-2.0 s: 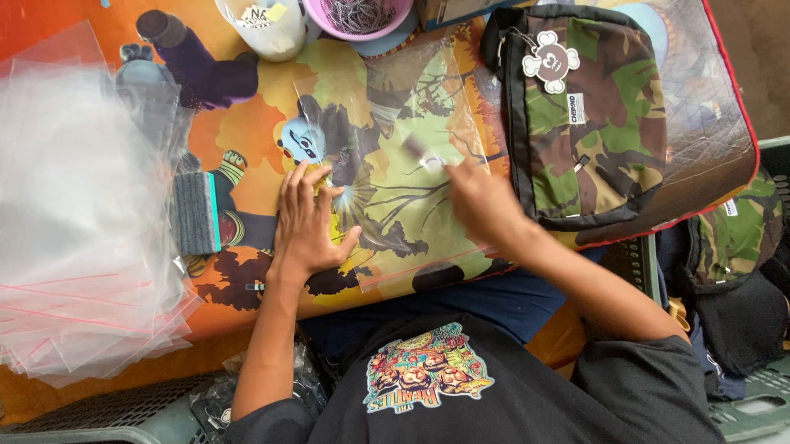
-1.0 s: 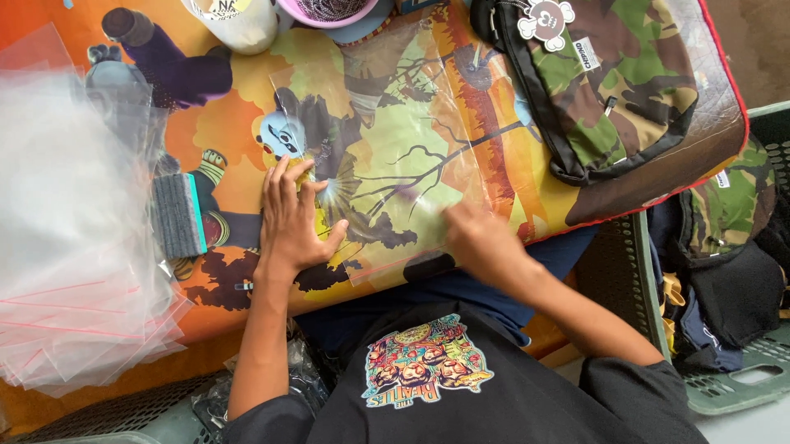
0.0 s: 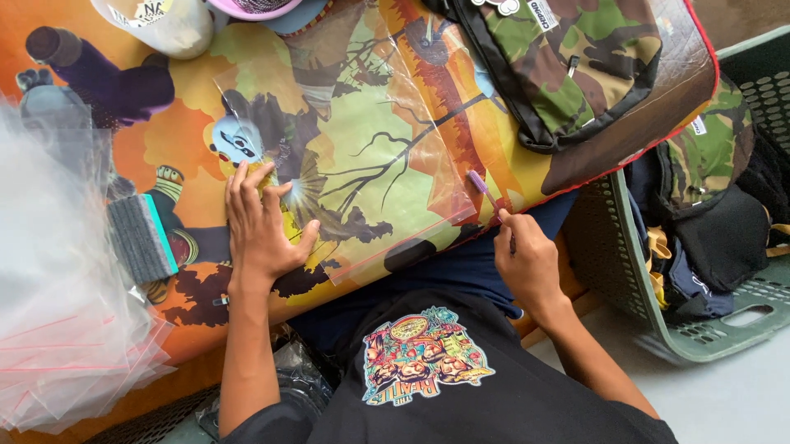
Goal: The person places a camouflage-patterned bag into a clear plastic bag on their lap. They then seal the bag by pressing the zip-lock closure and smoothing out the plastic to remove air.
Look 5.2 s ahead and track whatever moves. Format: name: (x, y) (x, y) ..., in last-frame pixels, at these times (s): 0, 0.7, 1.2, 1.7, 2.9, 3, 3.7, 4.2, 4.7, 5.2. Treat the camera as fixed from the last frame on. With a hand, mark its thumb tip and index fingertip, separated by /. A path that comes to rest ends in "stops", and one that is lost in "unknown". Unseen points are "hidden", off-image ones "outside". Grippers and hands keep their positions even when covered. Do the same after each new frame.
purple toothbrush: (496, 207) (473, 238) (448, 229) (416, 232) (342, 234) (343, 240) (346, 80) (407, 156) (360, 176) (433, 122)
clear zip-lock bag: (343, 143) (343, 143) (343, 143) (343, 143) (343, 143) (343, 143) (343, 143) (343, 143) (343, 143) (356, 162)
left hand: (313, 225)/(288, 196) (313, 225)/(287, 197) (313, 225)/(286, 194) (310, 223)/(284, 194) (280, 213)/(282, 194) (282, 215)/(281, 195) (297, 228)/(271, 175) (299, 231)/(292, 180) (311, 234)/(331, 213) (341, 237)/(340, 236)
right hand: (506, 227)/(499, 220) (481, 255)/(471, 248) (459, 244)/(448, 237) (432, 239)/(433, 243) (365, 240)/(350, 240) (363, 235)/(345, 238) (370, 87)/(367, 96) (432, 166)/(428, 167) (379, 181)/(365, 176) (440, 149)/(432, 131)

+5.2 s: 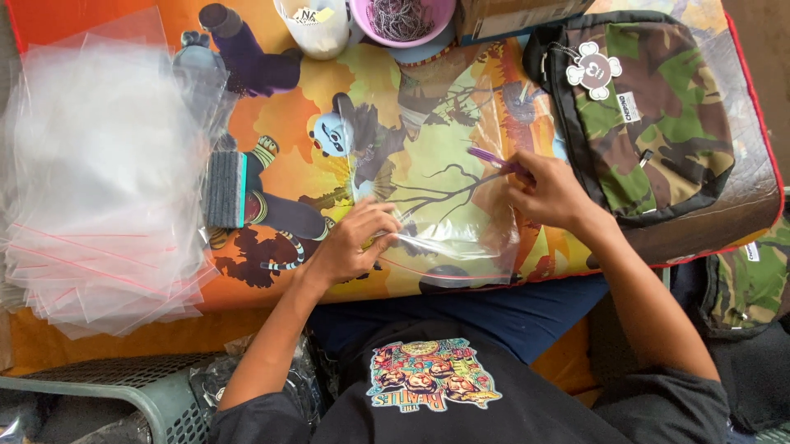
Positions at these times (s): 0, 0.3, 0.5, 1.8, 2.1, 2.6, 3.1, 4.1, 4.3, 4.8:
purple toothbrush: (509, 166) (565, 189) (554, 180) (399, 196) (406, 277) (401, 270) (387, 142) (393, 146) (448, 86) (486, 91)
clear zip-lock bag: (432, 179) (458, 194) (440, 166) (426, 165) stops
left hand: (401, 238)/(399, 237) (364, 172)/(375, 192) (354, 152)/(366, 164) (351, 189)/(363, 163) (350, 188)/(363, 164) (350, 187)/(362, 163) (372, 234)/(360, 156) (373, 236)/(365, 165) (373, 234)/(367, 166) (378, 226)/(368, 165)
right hand: (508, 191)/(504, 174) (557, 197)/(523, 190) (517, 225)/(538, 216) (417, 203)/(419, 198) (421, 277)/(413, 278) (426, 270)/(411, 268) (405, 153)/(385, 144) (415, 154)/(395, 150) (463, 109)/(450, 95) (493, 114)/(489, 95)

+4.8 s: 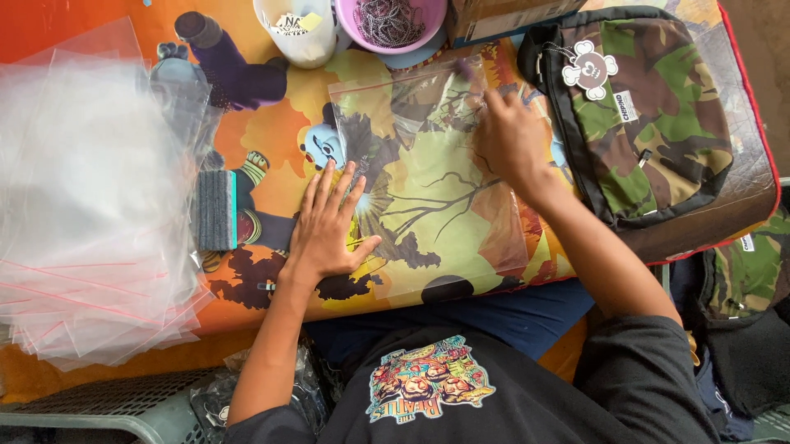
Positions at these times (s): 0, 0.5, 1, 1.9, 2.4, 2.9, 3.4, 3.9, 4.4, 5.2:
purple toothbrush: (484, 95) (486, 121) (491, 122) (520, 147) (515, 211) (480, 277) (552, 285) (515, 295) (478, 290) (422, 282)
right hand: (491, 118)/(487, 99) (479, 152)/(480, 123) (493, 148)/(490, 123) (524, 173)/(520, 151) (522, 234)/(515, 209) (489, 298)/(477, 284) (555, 305)/(549, 290) (521, 316)/(515, 296) (491, 306)/(478, 291) (442, 291)/(426, 279)

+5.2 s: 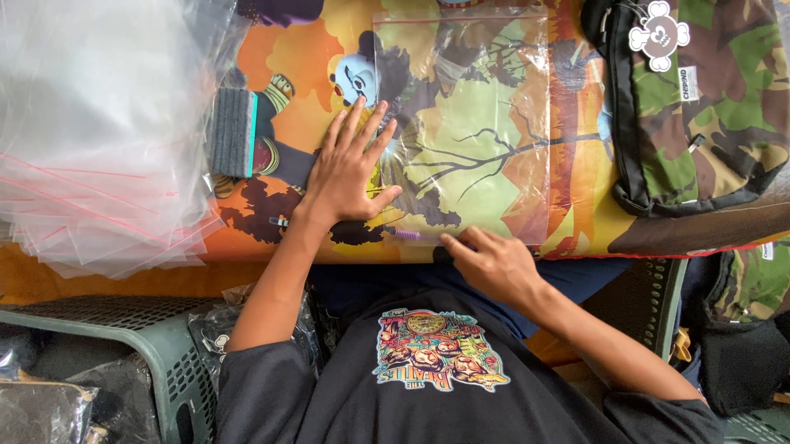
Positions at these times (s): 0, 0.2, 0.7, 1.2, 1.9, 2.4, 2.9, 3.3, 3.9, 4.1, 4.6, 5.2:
purple toothbrush: (439, 241) (429, 233) (425, 245) (433, 101) (417, 109) (446, 128) (452, 172) (470, 187) (550, 196) (498, 241) (584, 240) (512, 230)
left hand: (398, 191)/(398, 124) (398, 189)/(398, 124) (386, 169)/(397, 122) (389, 199)/(394, 113) (387, 197)/(388, 117) (399, 179)/(399, 125) (402, 180)/(398, 127) (404, 180)/(398, 126) stops
right hand: (458, 252)/(444, 238) (448, 249)/(428, 233) (444, 253)/(439, 250) (451, 113)/(436, 106) (434, 118)/(417, 109) (470, 146)/(456, 135) (474, 194)/(455, 173) (491, 197)/(478, 183) (563, 218)/(560, 215) (512, 260)/(504, 249) (597, 259)/(595, 240) (531, 248)/(522, 235)

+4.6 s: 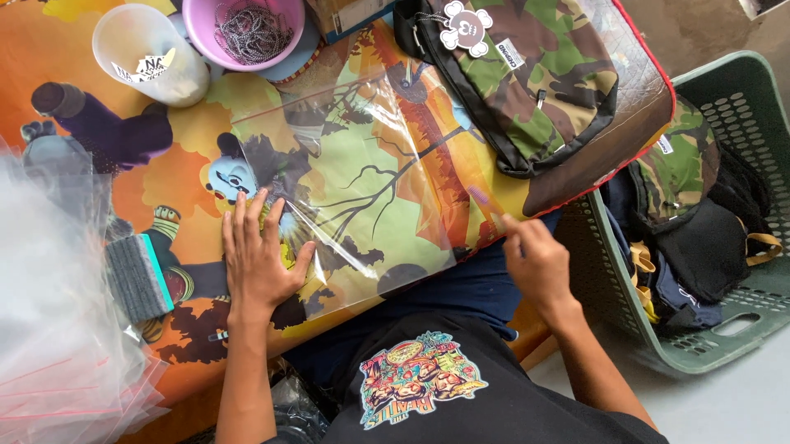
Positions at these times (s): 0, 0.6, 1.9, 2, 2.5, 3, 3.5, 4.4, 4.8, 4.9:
purple toothbrush: (500, 218) (434, 240) (381, 52) stops
clear zip-lock bag: (346, 195) (346, 195) (345, 234) (351, 268) (337, 165) (321, 179) (315, 177) (328, 167) (333, 159) (322, 158)
camouflage pouch with skull tag: (521, 68) (521, 68) (521, 68) (521, 68) (521, 68) (521, 68) (521, 68) (521, 68) (559, 91) (566, 104)
left hand: (315, 246)/(284, 202) (315, 245)/(282, 202) (280, 232)/(292, 240) (246, 221)/(254, 224) (190, 221)/(176, 223) (365, 279)/(354, 274) (351, 266)/(343, 270) (356, 297)/(316, 258) (479, 208)/(458, 187) (489, 203)/(456, 192)
right hand: (512, 233)/(500, 218) (451, 252)/(437, 245) (425, 200)/(372, 183) (419, 234)/(365, 195) (401, 208)/(401, 209) (404, 202)/(421, 171) (376, 273)/(377, 240) (481, 176)/(495, 136) (551, 157)/(587, 121) (558, 178)/(597, 141)

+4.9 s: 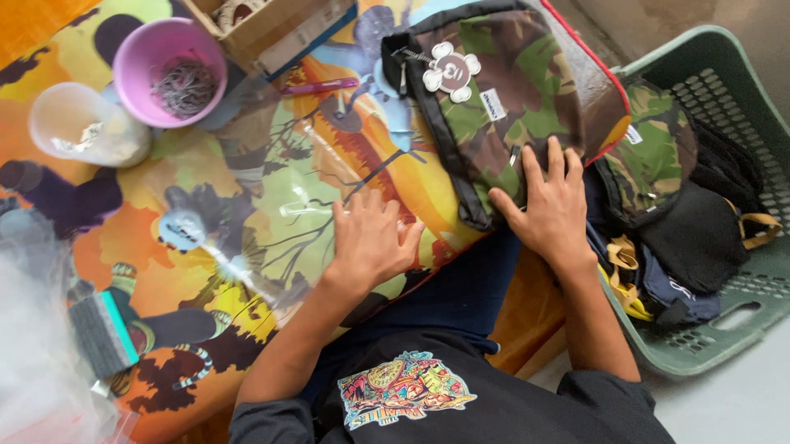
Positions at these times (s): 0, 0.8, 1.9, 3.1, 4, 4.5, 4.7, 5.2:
clear zip-lock bag: (257, 200) (251, 199) (251, 199) (249, 210) (220, 213) (196, 237) (174, 244) (204, 233)
camouflage pouch with skull tag: (496, 113) (486, 192) (273, 244) (404, 325) (352, 283) (299, 270) (282, 260) (273, 256)
left hand: (421, 226)/(391, 218) (425, 135)/(445, 140) (275, 263)/(272, 254) (287, 280)/(282, 284) (247, 282)/(239, 294) (287, 292)/(278, 289) (266, 290)/(267, 290) (258, 324)/(262, 312)
right hand: (492, 192)/(528, 149) (557, 193)/(551, 163) (317, 325)/(290, 283) (433, 320)/(405, 280) (378, 292)/(363, 248) (329, 300)/(323, 256) (318, 287)/(314, 250) (296, 297)/(304, 243)

